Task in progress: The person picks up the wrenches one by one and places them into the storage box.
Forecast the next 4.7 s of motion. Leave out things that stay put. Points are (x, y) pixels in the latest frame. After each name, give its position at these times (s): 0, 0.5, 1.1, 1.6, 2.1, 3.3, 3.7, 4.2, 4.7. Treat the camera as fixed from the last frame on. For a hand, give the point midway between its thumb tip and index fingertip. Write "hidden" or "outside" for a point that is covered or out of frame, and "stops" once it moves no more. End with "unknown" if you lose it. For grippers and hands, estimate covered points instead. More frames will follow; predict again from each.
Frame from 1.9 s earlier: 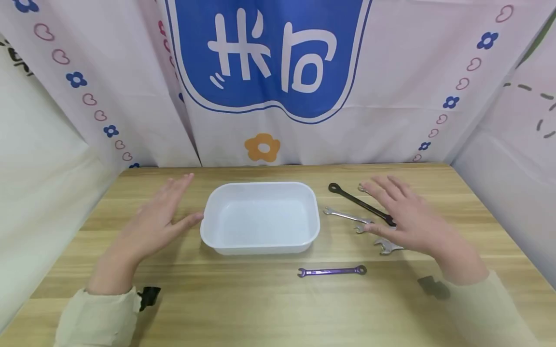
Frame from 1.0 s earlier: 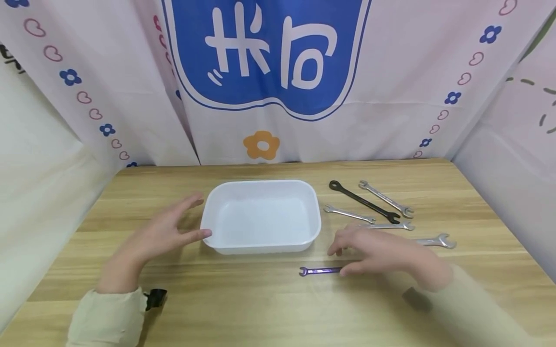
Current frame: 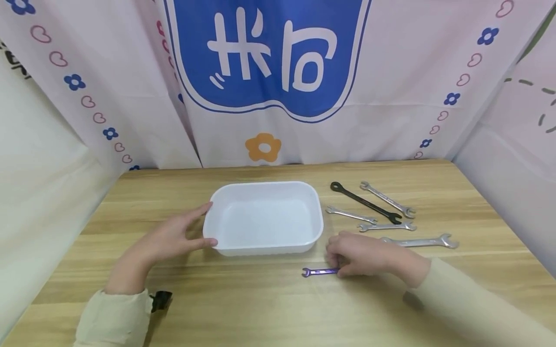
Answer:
purple combination wrench: (335, 272) (336, 274) (337, 270) (334, 266) (306, 246) (267, 237) (270, 240) (273, 243) (275, 243)
right hand: (328, 272) (332, 273) (332, 270) (329, 265) (304, 248) (263, 238) (264, 243) (267, 244) (269, 243)

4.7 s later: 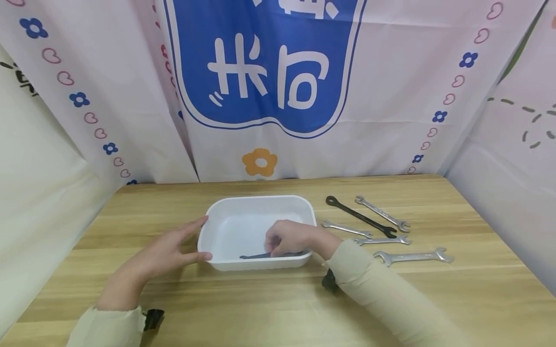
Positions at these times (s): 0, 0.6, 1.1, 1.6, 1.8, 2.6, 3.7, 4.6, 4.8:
right hand: (265, 255) (265, 252) (270, 244) (314, 233) (338, 235) (384, 244) (393, 259) (396, 260) (400, 260)

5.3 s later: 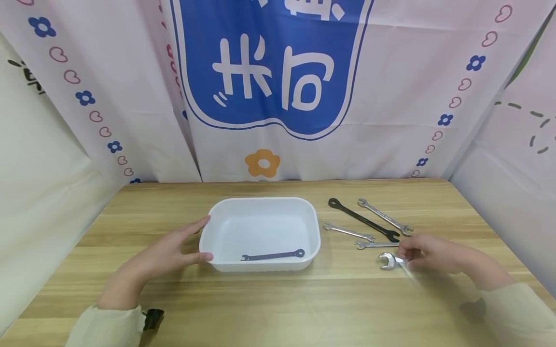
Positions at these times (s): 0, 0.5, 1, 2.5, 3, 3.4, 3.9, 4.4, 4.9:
large silver open-end wrench: (419, 259) (418, 255) (411, 249) (351, 230) (318, 228) (291, 226) (271, 234) (272, 234) (271, 242)
right hand: (397, 265) (393, 259) (385, 252) (326, 234) (296, 232) (271, 228) (252, 237) (253, 240) (254, 245)

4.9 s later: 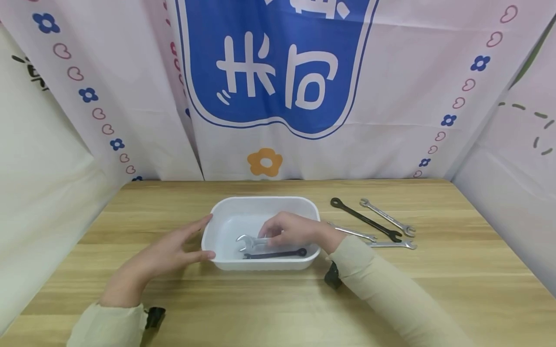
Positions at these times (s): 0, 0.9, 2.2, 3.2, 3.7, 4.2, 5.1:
right hand: (257, 244) (259, 250) (262, 250) (317, 221) (349, 220) (368, 232) (373, 246)

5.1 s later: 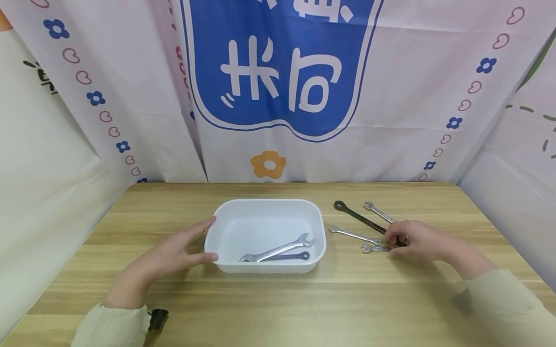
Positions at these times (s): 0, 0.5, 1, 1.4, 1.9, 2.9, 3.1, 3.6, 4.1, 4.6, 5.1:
small silver open-end wrench: (390, 249) (390, 250) (390, 252) (390, 251) (392, 243) (376, 229) (370, 227) (349, 221) (319, 222) (289, 225) (279, 222)
right hand: (378, 249) (380, 251) (381, 251) (382, 253) (379, 245) (367, 231) (360, 230) (339, 224) (310, 224) (280, 228) (269, 225)

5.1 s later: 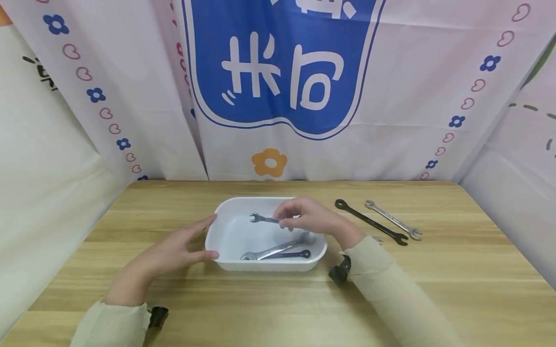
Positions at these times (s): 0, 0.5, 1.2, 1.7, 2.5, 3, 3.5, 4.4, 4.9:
small silver open-end wrench: (280, 221) (273, 226) (273, 233) (274, 239) stops
right hand: (270, 223) (263, 229) (263, 235) (264, 238) (266, 242) (267, 241) (265, 236) (319, 210) (343, 225)

